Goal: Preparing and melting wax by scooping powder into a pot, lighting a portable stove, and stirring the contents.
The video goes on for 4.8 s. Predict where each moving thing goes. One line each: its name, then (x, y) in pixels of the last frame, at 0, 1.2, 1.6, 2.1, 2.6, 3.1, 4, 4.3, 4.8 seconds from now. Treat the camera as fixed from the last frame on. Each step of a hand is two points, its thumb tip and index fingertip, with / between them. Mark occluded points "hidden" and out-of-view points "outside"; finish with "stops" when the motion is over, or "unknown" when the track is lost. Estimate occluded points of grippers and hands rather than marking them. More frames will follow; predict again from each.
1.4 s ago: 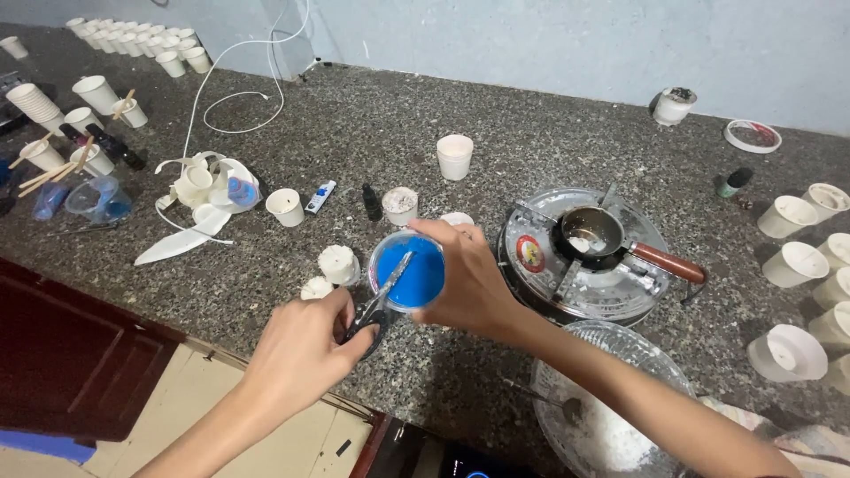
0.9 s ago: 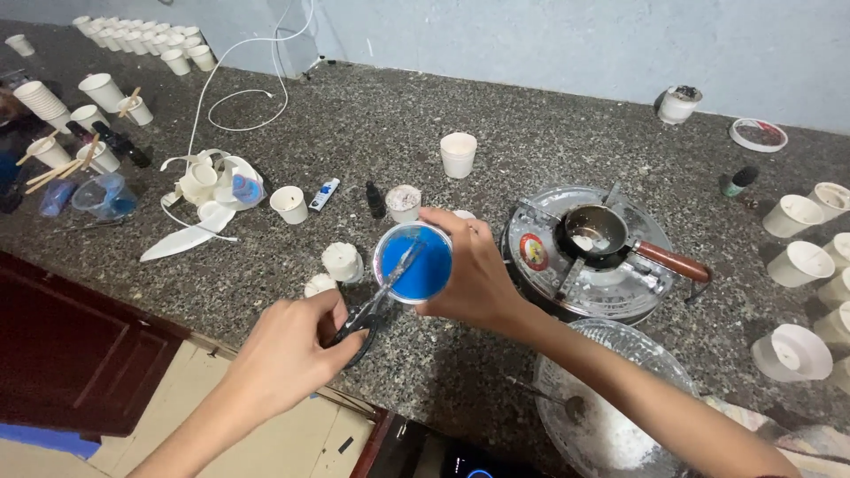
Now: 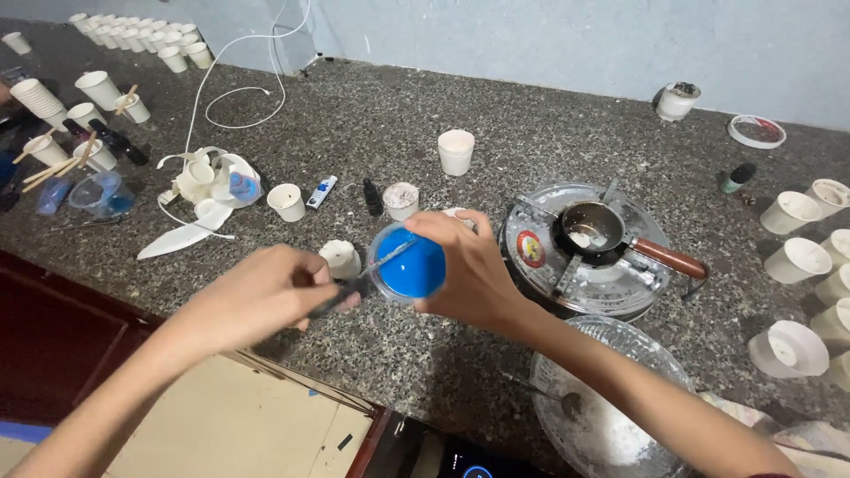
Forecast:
black-handled scissors: (361, 278) (362, 290) (348, 309) (353, 313) (381, 304) (388, 290) (412, 289) (460, 267) (458, 253)
chunk of blue fuel gel: hidden (404, 209) (395, 240) (392, 243) (411, 239) (412, 226) (433, 211) (491, 164) (497, 170)
small pot with wooden handle: (591, 230) (591, 230) (591, 230) (591, 230) (591, 229) (715, 220) (710, 237) stops
left hand: (338, 291)/(322, 321) (354, 325)/(333, 318) (338, 339)/(316, 327) (348, 338)/(328, 340) (377, 326)/(355, 338) (384, 316)/(372, 324) (403, 304)/(405, 322) (448, 277)/(452, 291) (445, 285)/(444, 288)
right hand: (411, 288)/(407, 226) (412, 286)/(430, 187) (400, 301)/(414, 215) (454, 257)/(453, 192) (646, 253)/(660, 259) (762, 246)/(776, 264) outside outside outside

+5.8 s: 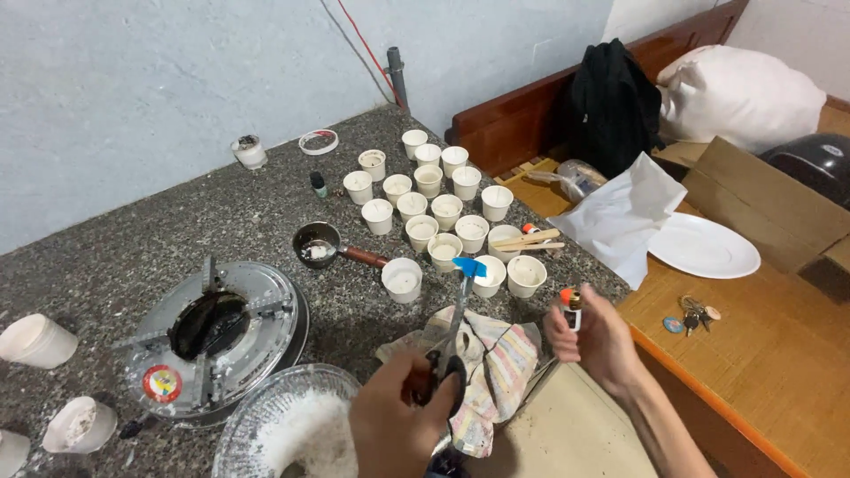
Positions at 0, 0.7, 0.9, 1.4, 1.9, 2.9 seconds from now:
black-handled scissors: (448, 345) (422, 324) (405, 326) (372, 320) (344, 330) (312, 347)
chunk of blue fuel gel: (470, 267) (419, 248) (401, 246) (369, 242) (337, 248) (300, 260)
orange and white lighter: (571, 309) (464, 277) (442, 272) (398, 274) (379, 278) (340, 284)
left hand: (456, 382)/(436, 386) (436, 353)/(421, 371) (423, 355)/(401, 369) (388, 348)/(360, 357) (358, 360)/(335, 365) (329, 374)/(313, 390)
right hand: (582, 289)/(569, 335) (461, 260)/(469, 294) (440, 255)/(449, 289) (398, 256)/(403, 292) (382, 264)/(366, 297) (338, 265)/(339, 300)

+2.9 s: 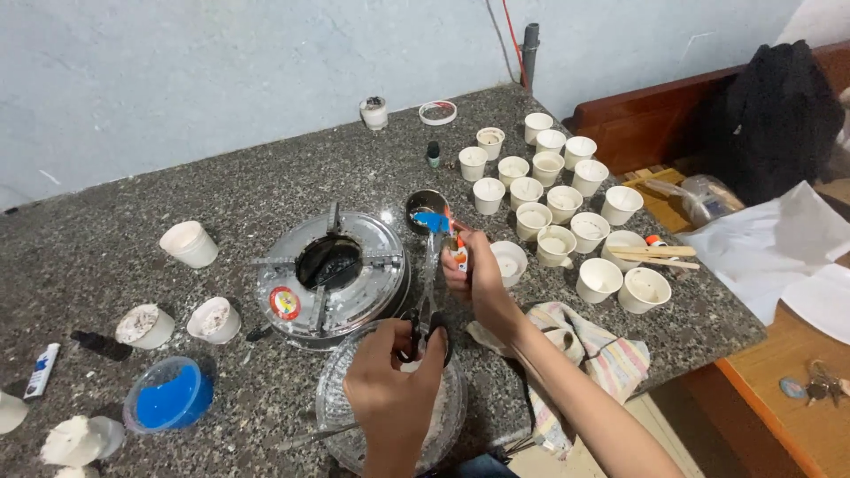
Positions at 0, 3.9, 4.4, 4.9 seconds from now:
black-handled scissors: (426, 305) (278, 293) (282, 287) (286, 297)
chunk of blue fuel gel: (432, 222) (325, 272) stops
orange and white lighter: (458, 252) hidden (704, 315) (704, 315)
left hand: (438, 334)/(420, 345) (274, 312)/(253, 315) (268, 279)/(284, 313) (275, 287)/(292, 322)

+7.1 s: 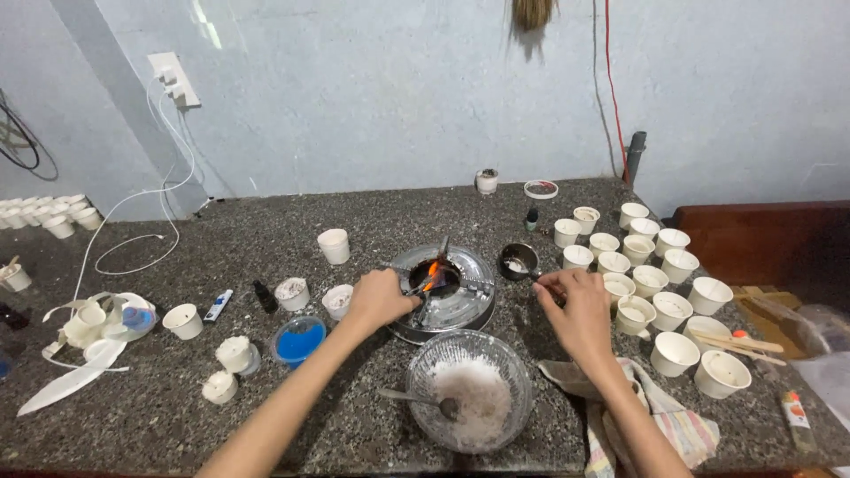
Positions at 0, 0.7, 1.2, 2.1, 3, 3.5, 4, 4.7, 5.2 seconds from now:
black-handled scissors: (416, 289) (343, 319) (252, 429) (265, 394) stops
small pot with wooden handle: (518, 262) (518, 262) (518, 262) (518, 262) (518, 262) (518, 262) (520, 262) (496, 217) (436, 275)
left hand: (417, 301)/(396, 307) (346, 337)/(334, 351) (248, 460)/(223, 477) (370, 315)/(369, 306) (388, 319)/(380, 260) (409, 332)/(382, 279) (408, 334)/(379, 275) (407, 338)/(376, 275) (396, 343)/(367, 287)
right hand: (536, 287)/(540, 287) (502, 287)/(513, 295) (494, 286)/(502, 279) (484, 287)/(489, 283) (487, 277)/(489, 274) (483, 259)/(484, 257) (542, 292)/(563, 287) (527, 242)/(533, 248) (472, 285)/(486, 291)

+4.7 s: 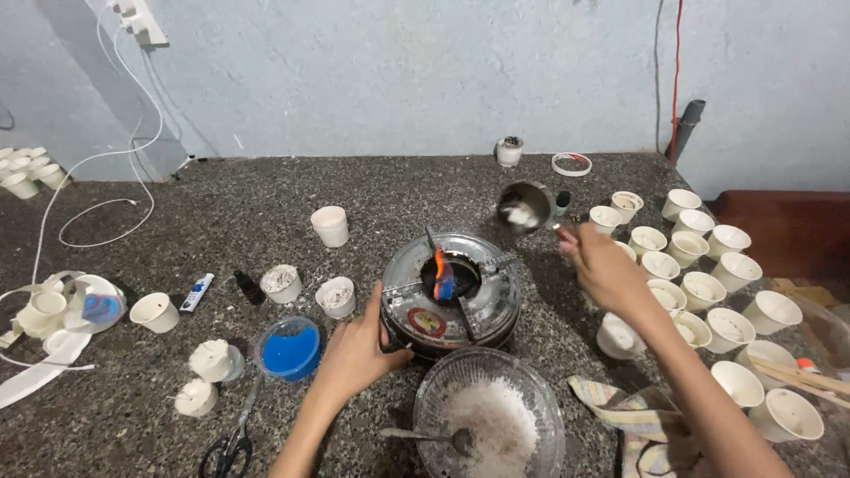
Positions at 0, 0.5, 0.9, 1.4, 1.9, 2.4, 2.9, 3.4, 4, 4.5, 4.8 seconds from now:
small pot with wooden handle: (523, 208) (447, 275) stops
left hand: (412, 362)/(376, 281) (398, 370)/(365, 297) (392, 371)/(369, 303) (394, 366)/(380, 309) (406, 355)/(388, 313) (383, 322)/(371, 282) (380, 320)/(370, 281) (383, 325)/(369, 288) (226, 414)/(214, 399) (376, 436)/(369, 464) (418, 451)/(414, 450)
right hand: (563, 247)/(568, 252) (492, 295)/(508, 302) (493, 301)/(501, 297) (505, 277)/(500, 268) (498, 273)/(499, 259) (503, 279)/(503, 267) (499, 284)/(500, 273) (498, 287)/(502, 274) (515, 282)/(526, 259) (566, 335)/(567, 322) (543, 395)/(552, 403)

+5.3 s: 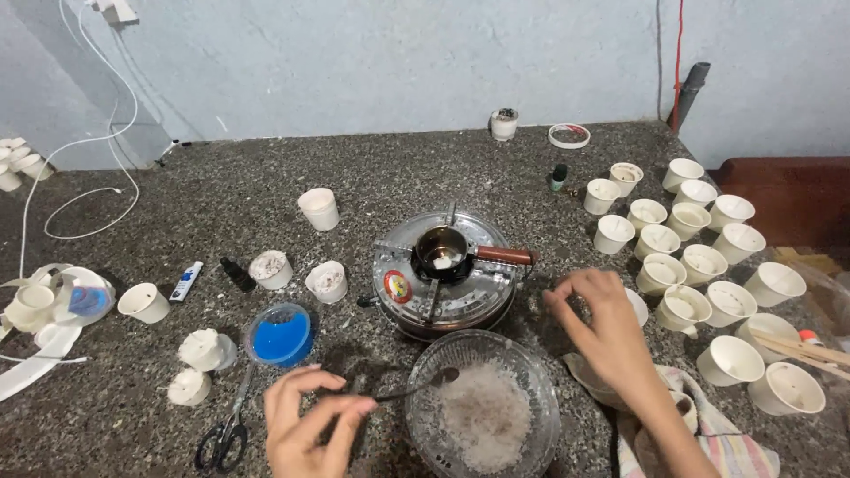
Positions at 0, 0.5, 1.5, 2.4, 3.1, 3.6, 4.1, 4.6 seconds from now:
metal spoon: (405, 389) (376, 332) (435, 225) (434, 227) (434, 227) (435, 227) (432, 228) (431, 219)
left hand: (369, 405)/(362, 407) (353, 341)/(353, 345) (445, 213)/(422, 222) (436, 211)/(412, 225) (437, 207)/(414, 224) (439, 211)/(413, 228) (436, 207)/(412, 224) (420, 201)/(399, 220)
right hand: (550, 298)/(553, 308) (505, 268)/(512, 239) (492, 254)/(497, 242) (493, 254)/(496, 249) stops

